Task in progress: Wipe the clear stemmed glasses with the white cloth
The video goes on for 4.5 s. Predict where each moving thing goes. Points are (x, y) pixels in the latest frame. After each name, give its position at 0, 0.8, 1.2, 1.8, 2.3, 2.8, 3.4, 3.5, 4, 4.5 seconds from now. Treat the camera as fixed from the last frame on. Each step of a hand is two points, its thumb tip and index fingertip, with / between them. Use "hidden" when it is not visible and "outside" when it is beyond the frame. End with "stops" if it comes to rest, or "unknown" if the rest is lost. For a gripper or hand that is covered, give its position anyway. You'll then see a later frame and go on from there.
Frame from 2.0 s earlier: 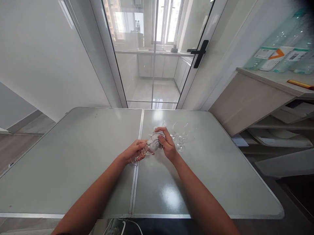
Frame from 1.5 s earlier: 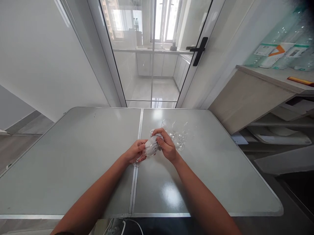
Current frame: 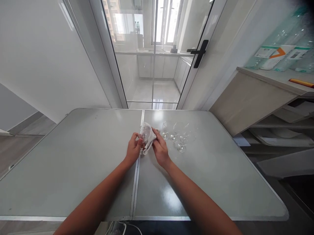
white cloth: (149, 138) (151, 139) (148, 142) (144, 146) (142, 152) (139, 158) (141, 150) (142, 149) (143, 152) (144, 152)
clear stemmed glass: (146, 135) (150, 144) (145, 135) (147, 133) (137, 138) (136, 139) (131, 136) (132, 137) stops
left hand: (142, 139)/(141, 141) (150, 151)/(143, 152) (145, 140)/(141, 145) (146, 141)/(141, 134) (135, 138)/(140, 131) (128, 136)/(138, 132) (127, 139)/(130, 128) (129, 141)/(131, 128) (129, 143)/(130, 130) (131, 144)/(131, 130)
right hand: (152, 140)/(150, 129) (157, 141)/(152, 142) unknown

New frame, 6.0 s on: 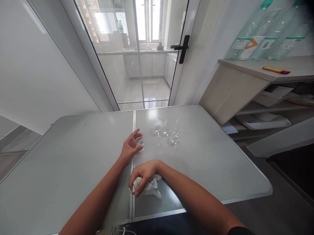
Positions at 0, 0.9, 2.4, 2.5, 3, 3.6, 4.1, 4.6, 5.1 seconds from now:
clear stemmed glass: (138, 141) (162, 138) (162, 138) (162, 138) (162, 140) (132, 141) (98, 140) (99, 137) (99, 137)
left hand: (142, 146)/(139, 131) (149, 154)/(153, 149) (152, 157)/(144, 163) (152, 158)/(143, 163) (164, 150)/(163, 141) (136, 141)/(135, 140) (104, 140)/(103, 141) (137, 141)/(132, 135) (167, 134)/(160, 122)
right hand: (139, 198)/(139, 197) (139, 198)/(136, 195) (139, 201)/(136, 196) (140, 201)/(136, 196) (144, 202)/(138, 198) (141, 201)/(140, 196) (141, 201)/(140, 195) stops

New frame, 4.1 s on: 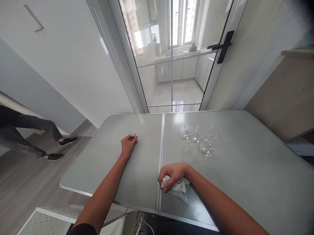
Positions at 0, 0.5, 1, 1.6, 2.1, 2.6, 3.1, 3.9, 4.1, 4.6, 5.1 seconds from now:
white cloth: (176, 187) (175, 187) (173, 185) (174, 189) (173, 188) (169, 183) (227, 158) (205, 165) (163, 163) (183, 159) (201, 155)
clear stemmed glass: (187, 131) (187, 131) (189, 133) (115, 146) (114, 142) (117, 140) stops
clear stemmed glass: (197, 134) (197, 134) (197, 134) (197, 134) (197, 134) (197, 134) (197, 134) (164, 136) (120, 150) (104, 152) (105, 152)
clear stemmed glass: (208, 148) (208, 148) (208, 148) (208, 148) (208, 148) (208, 148) (208, 148) (195, 147) (157, 153) (121, 154) (120, 150)
left hand: (138, 136)/(136, 137) (166, 141)/(161, 134) (197, 139)/(190, 125) (122, 145)/(112, 139) (120, 139)/(111, 135) (113, 139)/(99, 137) (188, 145)/(183, 130) (169, 142)/(159, 131) (125, 149)/(115, 143) (106, 153)/(95, 149) (107, 155)/(90, 151)
right hand: (167, 196)/(166, 191) (166, 194)/(164, 191) (165, 196)/(164, 191) (164, 196)/(164, 192) (163, 187)/(168, 188) (156, 181)/(151, 181) (216, 149)/(218, 141) (199, 152)/(200, 152) (158, 153)/(158, 153) (117, 152)/(119, 152) (156, 145)/(160, 134)

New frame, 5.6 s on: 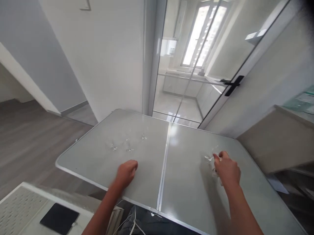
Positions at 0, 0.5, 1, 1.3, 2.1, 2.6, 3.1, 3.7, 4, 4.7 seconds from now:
white cloth: (216, 168) (153, 154) (156, 163) (158, 169) (167, 172) (172, 172) (189, 188) (198, 175) (184, 148) (186, 159)
clear stemmed glass: (212, 155) (150, 148) (143, 146) (144, 146) (144, 146) (144, 146) (144, 146) (149, 145) (173, 151) (179, 153)
left hand: (131, 168)/(134, 172) (137, 171)/(138, 176) (138, 172)/(139, 177) (154, 170)/(155, 163) (156, 159)/(156, 162) (158, 171)/(162, 167) (147, 165)/(147, 153) (157, 145)/(152, 139) (177, 156)/(175, 149) (179, 160)/(178, 150)
right hand: (214, 154)/(217, 156) (151, 145)/(152, 147) (144, 147)/(145, 144) (162, 161)/(160, 150) (181, 169)/(173, 167) (178, 181)/(178, 164) (193, 184)/(192, 186) (205, 169)/(203, 167) (187, 153)/(186, 152) (189, 154)/(187, 151)

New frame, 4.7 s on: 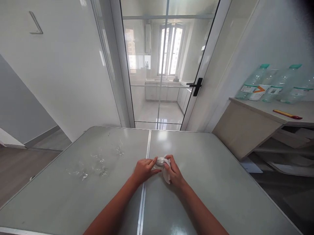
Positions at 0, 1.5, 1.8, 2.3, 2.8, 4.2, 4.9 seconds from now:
white cloth: (164, 168) (169, 170) (166, 174) (169, 170) (178, 157) hidden (171, 170)
clear stemmed glass: (159, 163) (163, 163) (157, 172) (162, 166) (164, 159) (160, 157) (167, 169)
left hand: (160, 170)/(158, 159) (160, 169)/(163, 161) (160, 169)/(161, 171) (162, 171)/(163, 163) (162, 166)/(162, 163) (158, 159)/(156, 165) (163, 169)/(159, 169)
right hand: (166, 162)/(165, 159) (170, 159)/(166, 153) (168, 166)/(163, 161) (169, 162)/(167, 155) (183, 155)/(180, 153) unknown

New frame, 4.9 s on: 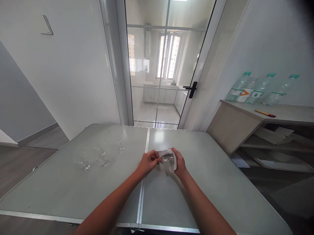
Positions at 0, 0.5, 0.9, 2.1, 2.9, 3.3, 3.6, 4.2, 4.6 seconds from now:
white cloth: (168, 160) (158, 159) (156, 157) (163, 159) (161, 158) (164, 151) (159, 159) (159, 159) (165, 153)
clear stemmed glass: (165, 160) (159, 152) (155, 155) (158, 161) (158, 159) (156, 152) stops
left hand: (162, 160)/(157, 160) (158, 153)/(155, 155) (155, 151)/(153, 145) (163, 167)/(160, 153) (162, 165)/(159, 152) (160, 157)/(156, 146) (156, 158)/(155, 145) (153, 152)/(153, 143) (157, 156)/(153, 143)
right hand: (169, 151)/(166, 153) (164, 154)/(159, 150) (156, 157)/(155, 159) (161, 157)/(161, 155) (161, 158)/(160, 154) (166, 151)/(165, 149) (159, 160)/(158, 158) (161, 157)/(160, 156) (169, 148)/(167, 148)

